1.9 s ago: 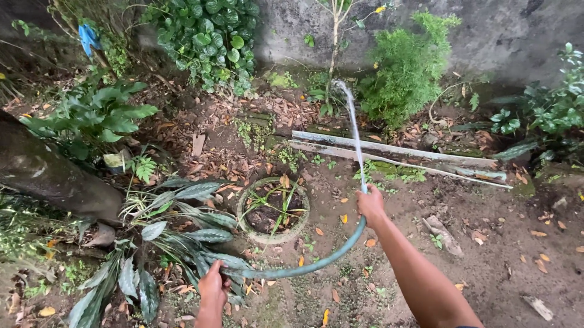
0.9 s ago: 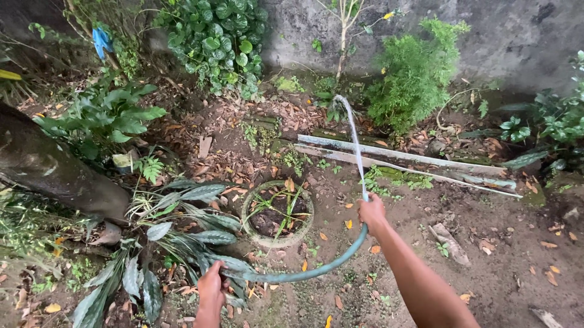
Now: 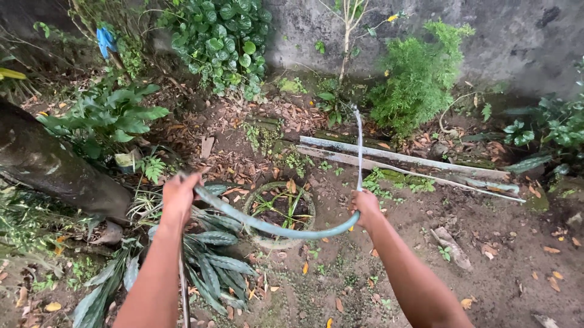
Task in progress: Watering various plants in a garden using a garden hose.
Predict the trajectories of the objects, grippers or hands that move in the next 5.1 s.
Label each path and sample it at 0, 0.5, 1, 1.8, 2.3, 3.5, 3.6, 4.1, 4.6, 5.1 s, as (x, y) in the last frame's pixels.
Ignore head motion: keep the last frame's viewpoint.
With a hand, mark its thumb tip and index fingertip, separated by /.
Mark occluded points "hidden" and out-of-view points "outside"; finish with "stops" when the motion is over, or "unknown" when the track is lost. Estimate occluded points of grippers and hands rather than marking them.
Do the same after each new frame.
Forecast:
blue-green garden hose: (283, 232) (292, 248) (300, 261) (303, 265) (302, 266) (282, 267) (274, 269) (239, 280) (240, 275) (241, 271)
left hand: (200, 179)/(199, 186) (216, 202)/(214, 210) (226, 229)/(221, 233) (228, 230)/(222, 235) (227, 231)/(221, 237) (202, 240)/(196, 246) (191, 244)/(186, 250) (149, 268)/(142, 278) stops
right hand: (352, 192)/(356, 191) (358, 194)/(360, 192) (364, 199)/(369, 196) (369, 201)/(373, 199) (376, 199)/(373, 197) (343, 189)/(341, 188) (329, 186)/(327, 183) (292, 185)/(290, 183) (290, 180)/(288, 179) (289, 178)/(286, 178)

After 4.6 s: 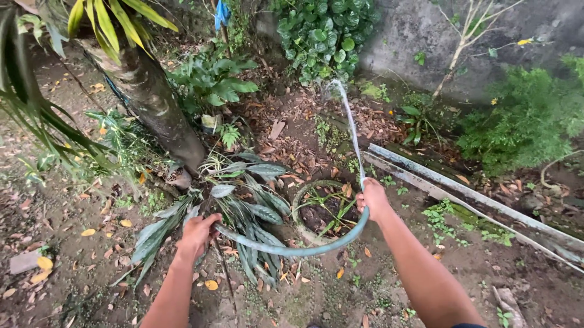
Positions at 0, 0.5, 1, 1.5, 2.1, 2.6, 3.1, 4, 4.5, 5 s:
blue-green garden hose: (296, 252) (296, 249) (297, 249) (298, 251) (297, 251) (299, 247) (300, 247) (300, 243) stops
right hand: (366, 181)/(363, 180) (365, 178)/(361, 178) (365, 180)/(361, 179) (366, 181)/(363, 180) (364, 181)/(361, 181) (370, 165)/(366, 163) (367, 159)/(363, 157) (368, 149)/(364, 144) (373, 152)/(369, 148) (379, 157)/(375, 154)

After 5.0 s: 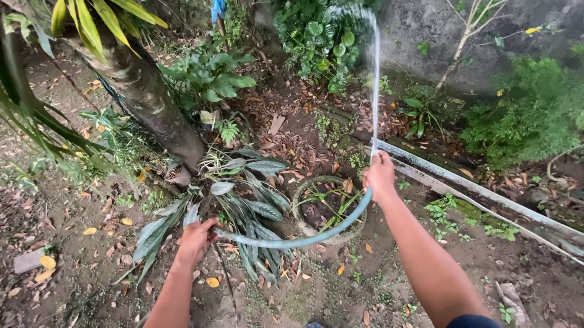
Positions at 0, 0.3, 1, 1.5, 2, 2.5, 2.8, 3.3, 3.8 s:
blue-green garden hose: (298, 243) (298, 245) (299, 248) (296, 251) (297, 250) (297, 251) (297, 250) (296, 256) (297, 258)
right hand: (376, 157)/(372, 153) (374, 163)/(370, 160) (372, 163)/(368, 160) (366, 168)/(362, 166) (368, 171)/(365, 170) (368, 172)/(365, 171) (369, 173)/(365, 172) (368, 181)/(364, 181) (366, 186)/(361, 183)

